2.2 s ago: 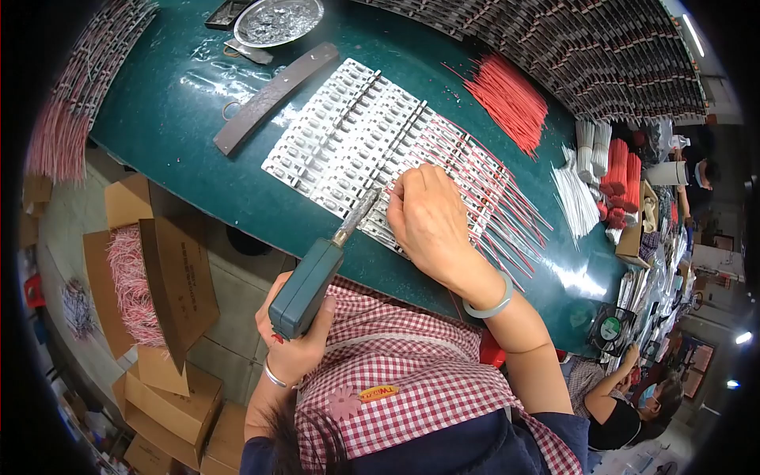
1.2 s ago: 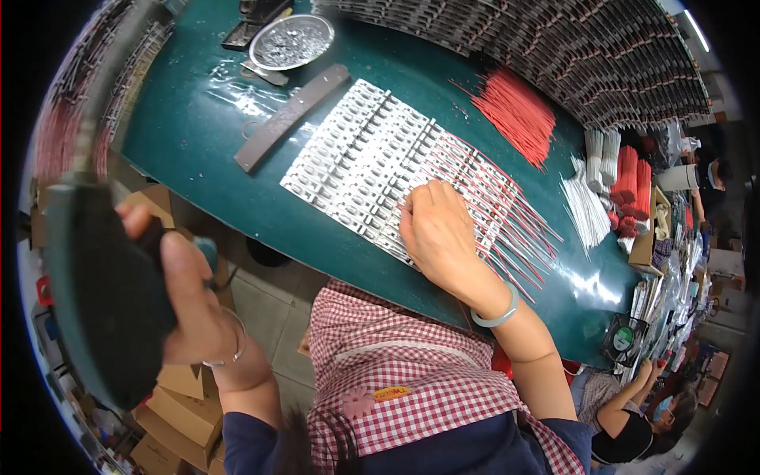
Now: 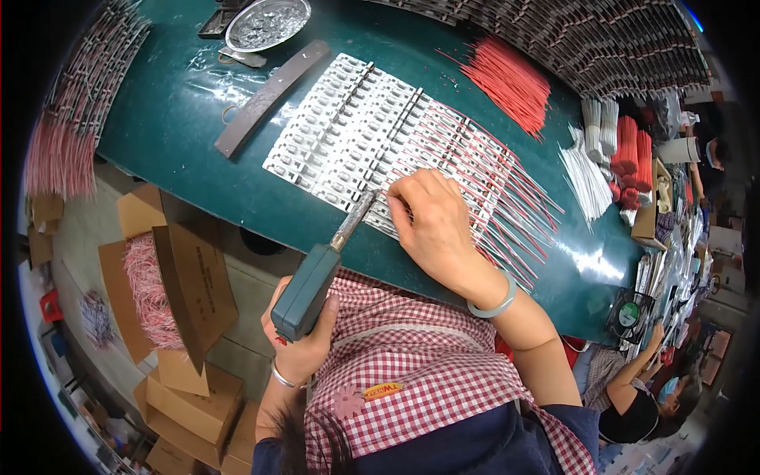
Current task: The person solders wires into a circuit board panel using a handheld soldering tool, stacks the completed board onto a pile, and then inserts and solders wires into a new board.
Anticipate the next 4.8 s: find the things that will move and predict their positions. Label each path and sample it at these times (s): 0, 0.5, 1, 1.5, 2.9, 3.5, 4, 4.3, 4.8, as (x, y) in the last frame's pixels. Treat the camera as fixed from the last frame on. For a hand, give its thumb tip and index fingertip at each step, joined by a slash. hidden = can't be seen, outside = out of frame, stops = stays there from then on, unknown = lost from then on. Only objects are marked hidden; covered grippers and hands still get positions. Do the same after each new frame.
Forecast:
dark green soldering gun: (313, 275) (303, 282) (288, 269) (291, 269) (311, 286) (293, 293) (297, 293) (306, 294) (310, 292)
small pinch of red wires: hidden hidden hidden (507, 82) (438, 233) (456, 239) (428, 243) stops
left hand: (332, 299)/(320, 287) (324, 303)/(313, 293) (317, 294)/(297, 269) (313, 292)/(294, 266) (328, 311)/(317, 296) (317, 310)/(301, 295) (318, 312)/(303, 298) (326, 313)/(310, 298) (327, 315)/(314, 301)
right hand: (393, 201)/(395, 196) (394, 199)/(395, 194) (484, 97)/(490, 91) (496, 87)/(499, 82) (411, 225)/(410, 218) (457, 243)/(456, 236) (403, 230)/(398, 222) stops

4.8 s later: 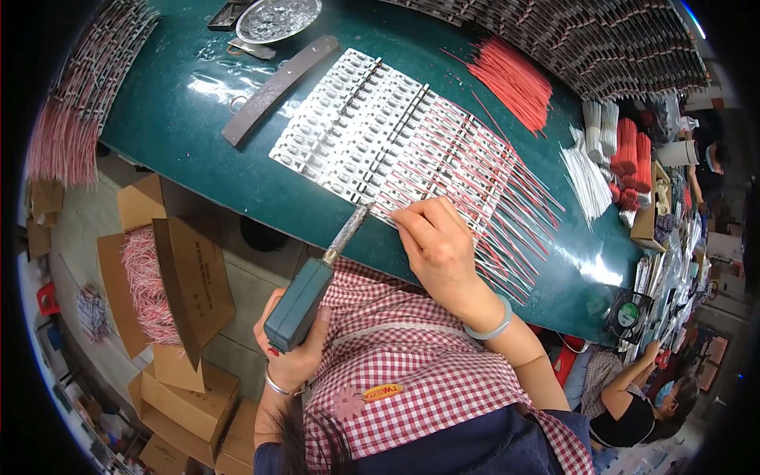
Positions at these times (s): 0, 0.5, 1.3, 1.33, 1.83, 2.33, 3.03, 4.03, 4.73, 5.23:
dark green soldering gun: (306, 289) (254, 263) (262, 154) (263, 151) (260, 159) (259, 160) (239, 173) (344, 140) (359, 138) (323, 144)
bunch of red wires: hidden hidden hidden hidden (501, 86) (500, 86) (485, 105) (461, 116) stops
left hand: (324, 313)/(310, 298) (291, 288)/(261, 257) (298, 185)/(282, 153) (298, 186)/(280, 153) (295, 194)/(276, 161) (296, 190)/(279, 162) (294, 214)/(250, 161) (358, 177)/(345, 155) (371, 172)/(354, 160) (343, 179)/(325, 154)
right hand: (402, 225)/(398, 218) (406, 220)/(404, 215) (496, 172)/(500, 165) (509, 152)/(515, 148) (479, 93)/(479, 82) (488, 90)/(487, 84) (474, 115)/(471, 111) (440, 121)/(430, 101) (436, 120)/(428, 99) (439, 111)/(430, 98)

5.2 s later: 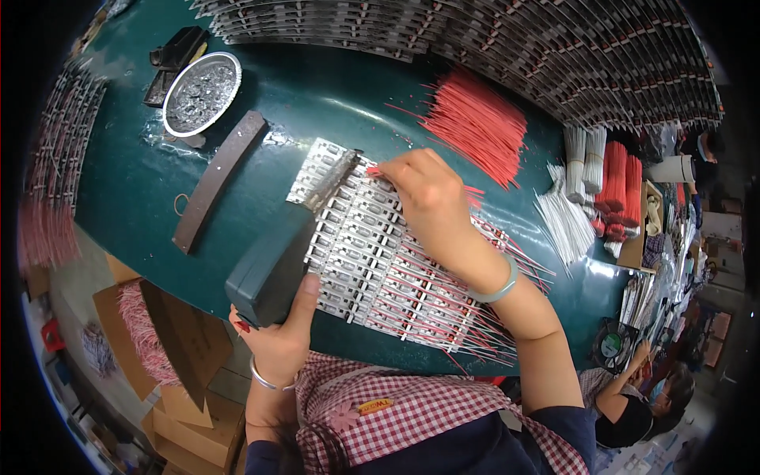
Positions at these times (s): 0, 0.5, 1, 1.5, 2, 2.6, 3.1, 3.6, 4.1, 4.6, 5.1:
dark green soldering gun: (280, 247) (272, 253) (288, 256) (302, 251) (289, 261) (290, 268) (299, 264) (284, 273) (298, 263) (271, 272) (276, 279)
bunch of red wires: (423, 183) (433, 183) (415, 193) (415, 193) (415, 194) (411, 205) (410, 205) (411, 206) (411, 207) (411, 207) (408, 220)
left hand: (304, 279)/(284, 256) (304, 285)/(284, 260) (304, 288)/(287, 267) (319, 287)/(304, 272) (311, 294)/(295, 276) (310, 301)/(291, 283) (315, 296)/(299, 284) (306, 303)/(289, 287) (314, 294)/(299, 281) (300, 301)/(281, 284) (300, 308)/(283, 292)
right hand: (397, 182)/(386, 168) (409, 183)/(397, 170) (392, 203)/(380, 180) (390, 204)/(380, 177) (388, 203)/(380, 178) (385, 213)/(378, 190) stops

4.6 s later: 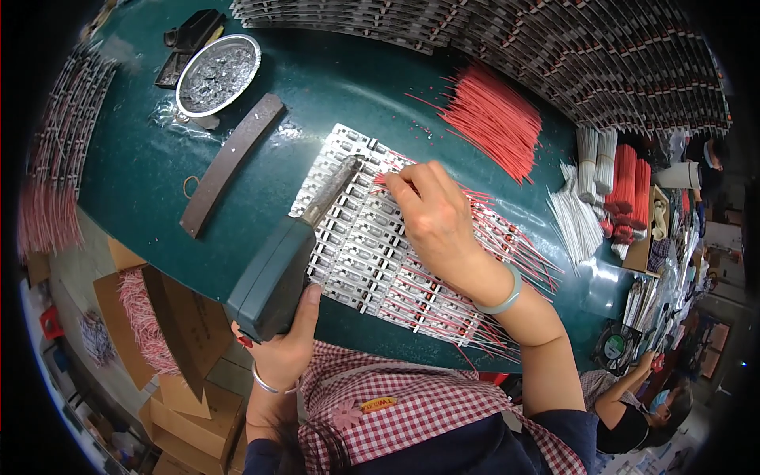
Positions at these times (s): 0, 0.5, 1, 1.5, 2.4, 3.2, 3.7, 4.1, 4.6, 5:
dark green soldering gun: (281, 258) (287, 266) (308, 262) (296, 266) (298, 274) (291, 282) (290, 287) (298, 284) (285, 290) (283, 296)
bunch of red wires: (427, 197) (425, 209) (423, 208) (421, 209) (418, 219) (418, 220) (417, 229) (414, 229) (412, 230) (411, 241)
left hand: (311, 289)/(292, 270) (310, 296)/(293, 279) (323, 292)/(306, 278) (315, 299)/(298, 282) (315, 305)/(298, 288) (311, 311)/(295, 293) (308, 314)/(292, 295) (315, 311)/(299, 298) (306, 319)/(290, 303) (303, 323)/(286, 307)
right hand: (400, 199)/(393, 179) (400, 212)/(392, 188) (397, 213)/(387, 188) (396, 212)/(387, 186) (392, 222)/(382, 201) (391, 221)/(383, 199) (392, 231)/(381, 206) (389, 231)/(379, 207) (386, 230)/(378, 206) (386, 241)/(376, 215)

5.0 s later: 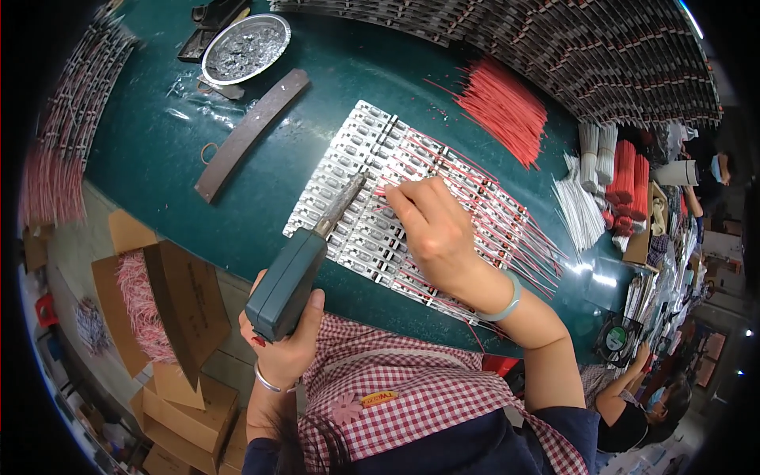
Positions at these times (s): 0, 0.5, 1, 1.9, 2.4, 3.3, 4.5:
dark green soldering gun: (296, 266) (308, 264) (289, 273) (307, 273) (293, 280) (302, 283) (296, 292)
bunch of red wires: (427, 214) (424, 214) (425, 215) (419, 225) (420, 226) (416, 233) (413, 241)
left hand: (314, 295)/(298, 278) (322, 294)/(307, 280) (310, 302)/(291, 282) (320, 302)/(305, 291) (313, 309)/(297, 295) (317, 313)/(301, 300) (312, 319)/(297, 307)
right hand: (402, 214)/(395, 187) (400, 217)/(391, 190) (398, 215)/(391, 190) (392, 225)/(385, 200) (393, 224)/(387, 201) (389, 229)/(381, 210) (388, 241)/(378, 217)

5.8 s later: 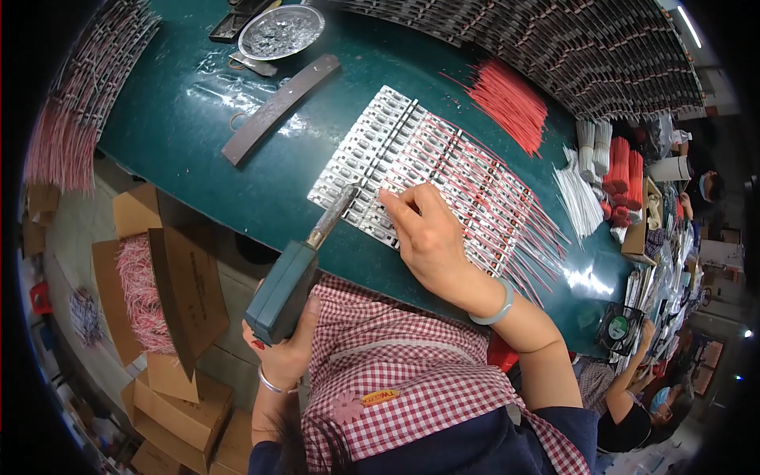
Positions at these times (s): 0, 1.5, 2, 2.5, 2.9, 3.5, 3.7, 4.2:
dark green soldering gun: (290, 274) (273, 272) (269, 265) (266, 272) (270, 272) (300, 288) (303, 287) (290, 288)
single red wire: hidden (474, 144) (470, 139) (485, 149) (530, 207) (415, 236) stops
left hand: (313, 301)/(296, 284) (296, 297)/(280, 275) (293, 290)/(273, 268) (288, 294)/(270, 273) (290, 296)/(275, 278) (319, 310)/(305, 296) (320, 309)/(306, 297) (311, 313)/(296, 297)
right hand: (394, 218)/(386, 194) (446, 159)/(444, 151) (433, 127)/(438, 122) (466, 138)/(465, 133) (507, 200)/(511, 193) (383, 214)/(388, 214) stops

